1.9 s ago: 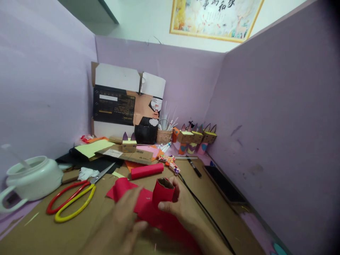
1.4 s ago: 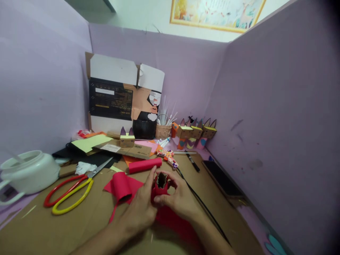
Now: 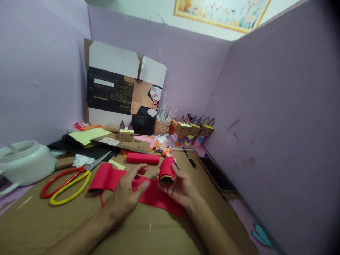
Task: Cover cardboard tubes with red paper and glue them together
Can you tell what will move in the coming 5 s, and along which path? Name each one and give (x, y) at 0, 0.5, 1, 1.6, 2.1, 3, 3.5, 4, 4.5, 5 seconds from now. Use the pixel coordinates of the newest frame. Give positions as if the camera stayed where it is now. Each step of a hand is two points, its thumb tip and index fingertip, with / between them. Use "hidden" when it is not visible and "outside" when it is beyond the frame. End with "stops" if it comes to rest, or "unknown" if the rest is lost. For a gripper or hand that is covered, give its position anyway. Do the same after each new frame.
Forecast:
short cardboard tube covered in red paper: (167, 172) (158, 177) (155, 182) (159, 176) (153, 180) (154, 181) (157, 179) (155, 182) (152, 184) (150, 183)
left hand: (147, 180)/(147, 167) (149, 187)/(151, 181) (135, 181)/(144, 182) (143, 177)/(144, 164) (153, 184)/(150, 173) (150, 184)/(151, 176) (138, 167)/(142, 164) unknown
right hand: (169, 165)/(161, 168) (159, 175)/(154, 178) (167, 171)/(164, 169) (159, 180)/(157, 178) (158, 180)/(153, 177) (157, 181)/(153, 176) (162, 172)/(160, 173) (160, 173)/(155, 175) (155, 177)/(153, 181) (156, 179)/(149, 180)

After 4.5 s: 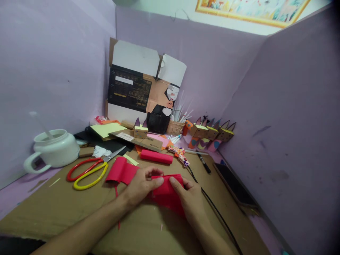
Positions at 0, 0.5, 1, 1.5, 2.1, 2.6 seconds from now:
short cardboard tube covered in red paper: (167, 184) (165, 182) (167, 183) (166, 177) (173, 184) (168, 184)
left hand: (167, 178)/(164, 174) (164, 180)/(163, 177) (163, 182)/(164, 179) (164, 177)/(164, 170) (155, 165)/(154, 158) (161, 181)/(166, 164)
right hand: (170, 177)/(167, 181) (171, 179)/(164, 179) (169, 182)/(168, 181) (172, 193)/(177, 165) (161, 194)/(165, 174) (160, 195)/(163, 182)

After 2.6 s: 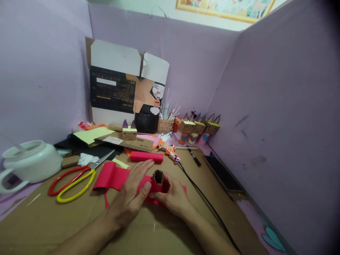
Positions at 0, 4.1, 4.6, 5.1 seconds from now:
short cardboard tube covered in red paper: (158, 183) (169, 198) (166, 198) (167, 183)
right hand: (150, 195)/(153, 182) (168, 218)/(152, 208) (167, 224)/(150, 207) (164, 204)/(156, 187)

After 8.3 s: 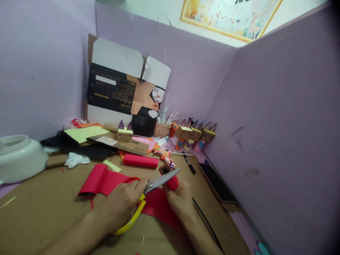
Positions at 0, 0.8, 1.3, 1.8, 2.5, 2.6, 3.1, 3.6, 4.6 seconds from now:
short cardboard tube covered in red paper: (170, 178) (166, 180) (162, 185) (162, 185) (156, 167) (160, 170) (159, 173) (159, 175) (157, 181)
scissors with red and yellow handles: (142, 193) (87, 190) (45, 188) stops
right hand: (164, 182)/(161, 176) (156, 191)/(155, 182) (151, 195)/(152, 184) (157, 195)/(151, 182) (164, 182)/(167, 170) (165, 181)/(164, 168) (164, 179)/(160, 176) (167, 179)/(169, 185) (168, 185)/(161, 177)

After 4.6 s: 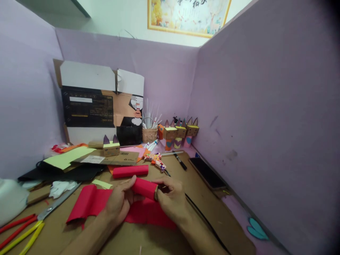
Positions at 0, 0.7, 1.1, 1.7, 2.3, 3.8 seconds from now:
short cardboard tube covered in red paper: (146, 188) (143, 185) (144, 189) (148, 193) (144, 220) (108, 188)
colorful patterned hot glue gun: (157, 161) (157, 161) (157, 161) (157, 161) (157, 161) (161, 147)
left hand: (138, 178)/(141, 179) (138, 178)/(143, 173) (137, 180)/(142, 170) (141, 187)/(145, 177) (143, 253)/(163, 199) (114, 201)/(114, 189)
right hand: (156, 189)/(148, 183) (144, 202)/(149, 173) (142, 206)/(146, 179) (153, 193)/(145, 187) (156, 214)/(138, 212) (152, 161)/(156, 160)

